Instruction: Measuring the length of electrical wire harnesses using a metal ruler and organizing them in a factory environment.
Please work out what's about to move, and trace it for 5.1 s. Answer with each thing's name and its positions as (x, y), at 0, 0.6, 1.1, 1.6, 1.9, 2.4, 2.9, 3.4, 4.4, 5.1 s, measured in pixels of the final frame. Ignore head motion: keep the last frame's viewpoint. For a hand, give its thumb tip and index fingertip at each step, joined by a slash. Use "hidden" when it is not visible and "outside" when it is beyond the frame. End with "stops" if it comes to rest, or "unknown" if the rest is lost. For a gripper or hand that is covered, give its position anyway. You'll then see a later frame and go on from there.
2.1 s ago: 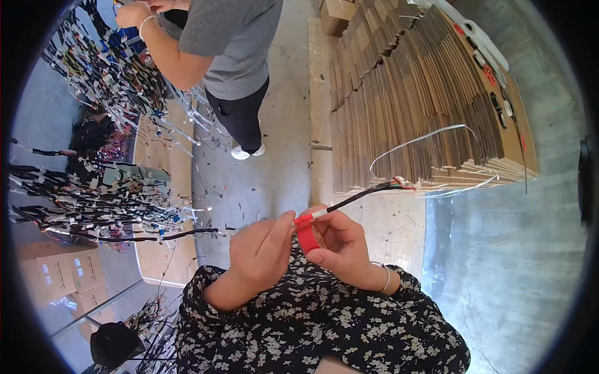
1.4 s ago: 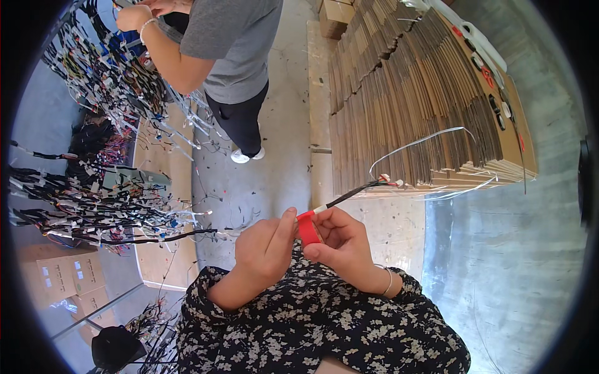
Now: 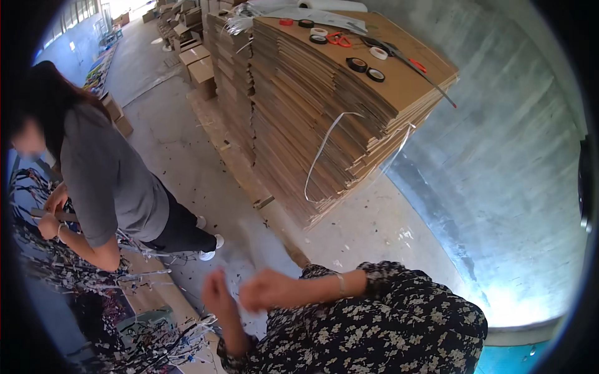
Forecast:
metal ruler: (421, 75) (421, 75) (421, 75) (409, 50) (432, 24) (330, 199) (317, 251) (334, 259) (298, 271) (299, 266)
black wire harness with white branch: (201, 323) (177, 318) (197, 316) (187, 306) (175, 313) (182, 337) (183, 326) (184, 317) (189, 310) (176, 321)
left hand: (211, 272)/(214, 275) (252, 256)/(250, 253) (230, 276)/(229, 270) (227, 267)/(223, 259) (228, 260)/(224, 253) (254, 287)/(257, 281) (244, 306)/(239, 299) (248, 312)/(244, 305) (230, 309)/(226, 305) (235, 301)/(234, 298)
right hand: (246, 304)/(253, 309) (405, 66)/(411, 65) (388, 71)/(395, 64) (416, 56)/(415, 51) (444, 40)/(443, 32) (353, 222)/(351, 216) (337, 241)/(339, 257) (345, 243)/(353, 258) (289, 283)/(300, 280) (290, 276)/(290, 285)

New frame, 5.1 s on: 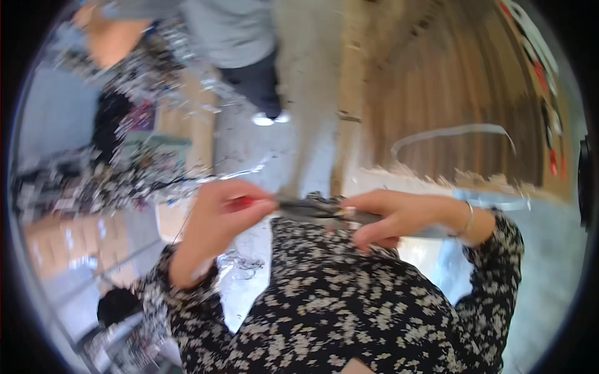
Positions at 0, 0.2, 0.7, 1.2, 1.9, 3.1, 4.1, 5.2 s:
metal ruler: (360, 217) (393, 213) (294, 176) (318, 182) (300, 172) (305, 232) hidden (175, 163)
black wire harness with white branch: (183, 180) (165, 193) (163, 182) (165, 162) (166, 139) (167, 212) (187, 169) (160, 224)
left hand: (272, 204)/(273, 199) (287, 181)/(282, 172) (352, 216)/(358, 209) (207, 216)/(208, 210) (289, 164)/(291, 154) (199, 128)/(197, 126) (275, 220)/(275, 220) (236, 261)/(236, 250)
right hand: (352, 227)/(339, 231) (371, 198)/(359, 211) (290, 192)/(284, 187) (301, 184)/(299, 182) (289, 181)/(283, 151) (263, 251)/(268, 248) (161, 216)/(162, 214) (148, 140)/(145, 131)

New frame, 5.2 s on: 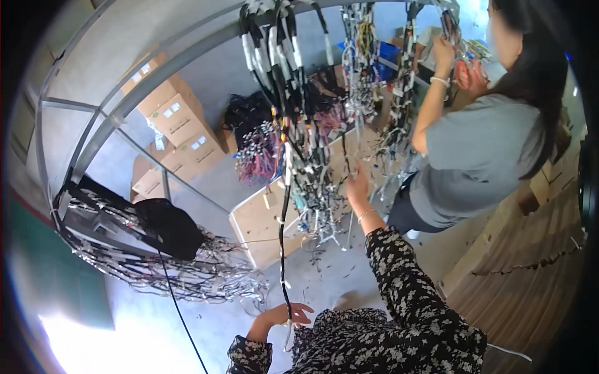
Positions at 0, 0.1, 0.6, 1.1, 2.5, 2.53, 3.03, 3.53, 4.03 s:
metal ruler: (352, 213) (354, 208) (357, 185) (384, 218) (407, 305) (406, 308) (417, 336) (444, 322) (455, 318)
black wire harness with white branch: (283, 229) (279, 233) (267, 232) (286, 236) (337, 224) (337, 227) (344, 232) (340, 234) (352, 230)
black wire harness with white branch: (344, 150) (344, 149) (341, 144) (376, 185) (395, 196) (395, 198) (405, 198) (420, 196) (428, 199)
left hand: (308, 320)/(313, 312) (301, 317)/(307, 313) (292, 328)/(299, 326) (287, 316)/(304, 324) (406, 299)/(405, 280) (408, 301)/(408, 281) (424, 315)/(433, 296) (388, 297)/(391, 272) (391, 297)/(391, 269)
right hand: (349, 171)/(354, 162) (349, 172)/(354, 166) (342, 172)/(344, 168) (377, 233)/(384, 236) (417, 309)/(418, 300) (417, 312)/(418, 303) (435, 329)/(432, 322) (453, 325)/(451, 318) (454, 324)/(455, 313)

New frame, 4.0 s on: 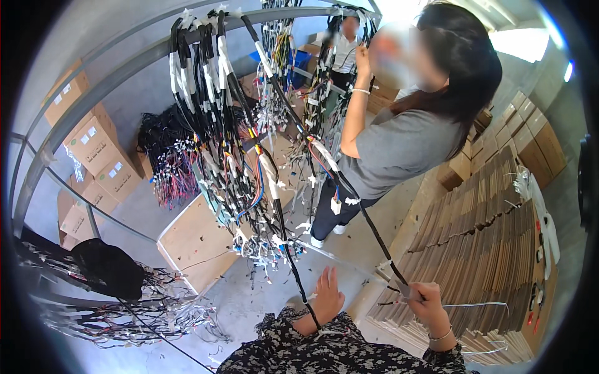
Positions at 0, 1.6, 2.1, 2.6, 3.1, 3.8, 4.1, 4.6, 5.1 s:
metal ruler: (409, 293) (471, 312) (470, 314) (503, 324) (490, 335) (417, 286) (401, 297) (384, 307) (380, 302)
black wire harness with white branch: (284, 238) (298, 226) (295, 227) (297, 229) (304, 237) (269, 263) (257, 263) (252, 258) (269, 251)
black wire harness with white branch: (356, 198) (375, 206) (379, 206) (426, 195) (452, 196) (351, 242) (325, 241) (307, 224) (329, 219)
left hand: (340, 291)/(332, 267) (323, 282)/(322, 270) (335, 295)/(338, 285) (358, 308)/(359, 302) (378, 341)/(389, 330) (390, 312)/(391, 294) (373, 309)/(371, 306) (360, 312)/(351, 307) (360, 314)/(355, 306)
right hand: (410, 298)/(408, 289) (435, 325)/(436, 317) (436, 331)/(431, 322) (470, 341)/(462, 331) (498, 337)/(498, 320) (407, 303)/(396, 301) (390, 312)/(382, 312) (372, 323)/(381, 326) (378, 327)/(376, 314)

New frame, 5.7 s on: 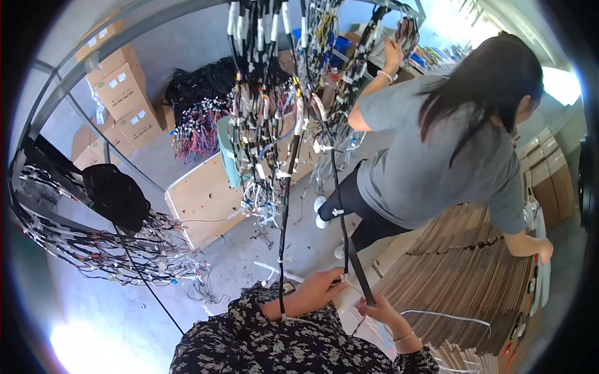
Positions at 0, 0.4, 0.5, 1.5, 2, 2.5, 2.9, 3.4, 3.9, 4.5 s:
metal ruler: (364, 285) (359, 294) (357, 297) (362, 317) (368, 324) (370, 316) (371, 312) (367, 312) (355, 312) (359, 302)
black wire harness with white branch: (285, 210) (274, 206) (272, 204) (259, 208) (258, 212) (240, 221) (253, 203) (249, 202) (244, 199) (230, 191)
black wire harness with white branch: (337, 192) (332, 185) (330, 186) (323, 176) (318, 182) (319, 208) (327, 219) (327, 212) (314, 222) (288, 207)
left hand: (346, 284)/(345, 274) (343, 286)/(346, 268) (341, 285)/(344, 268) (337, 279)/(338, 256) (335, 283)/(331, 282) (332, 286)/(324, 294) (336, 279)/(337, 286) (333, 276)/(333, 282) (323, 275)/(323, 280) (294, 260)/(295, 260)
right hand: (355, 308)/(360, 309) (354, 314)/(356, 303) (352, 318)/(354, 309) (364, 319)/(346, 331) (372, 325)/(356, 332) (373, 320)/(367, 327) (377, 317)/(371, 329) (369, 314)/(361, 323) (354, 313)/(345, 320) (371, 320)/(370, 308)

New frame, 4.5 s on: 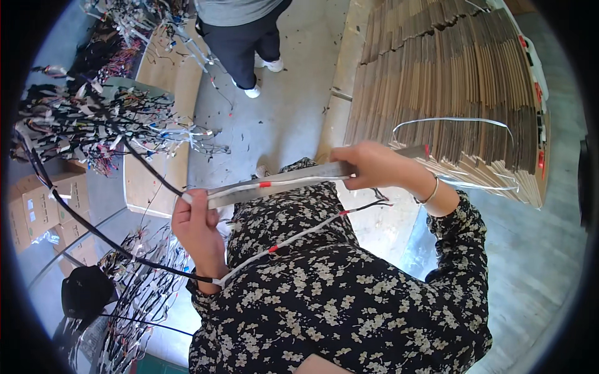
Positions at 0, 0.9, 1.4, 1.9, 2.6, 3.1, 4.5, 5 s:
metal ruler: (314, 174) (300, 142) (303, 140) (359, 149) (380, 166) (383, 183) (380, 191) (307, 186)
black wire harness with white branch: (80, 220) (92, 218) (87, 215) (73, 202) (71, 202) (70, 203) (74, 210) (106, 221)
black wire harness with white branch: (136, 154) (137, 170) (132, 168) (133, 151) (137, 149) (143, 152) (140, 161) (153, 149)
left hand: (196, 191)/(198, 190) (180, 187)/(187, 189) (182, 192)/(188, 193) (174, 191)/(183, 191) (155, 200)/(170, 199) (145, 203)/(160, 194) (151, 212)/(166, 208) (227, 191)/(231, 192)
right hand: (351, 181)/(340, 167) (352, 170)/(353, 167) (400, 136)/(395, 127) (362, 167)/(354, 134) (405, 169)/(384, 178) (411, 186)/(384, 199) (422, 200)/(393, 194) (310, 207)/(292, 175)

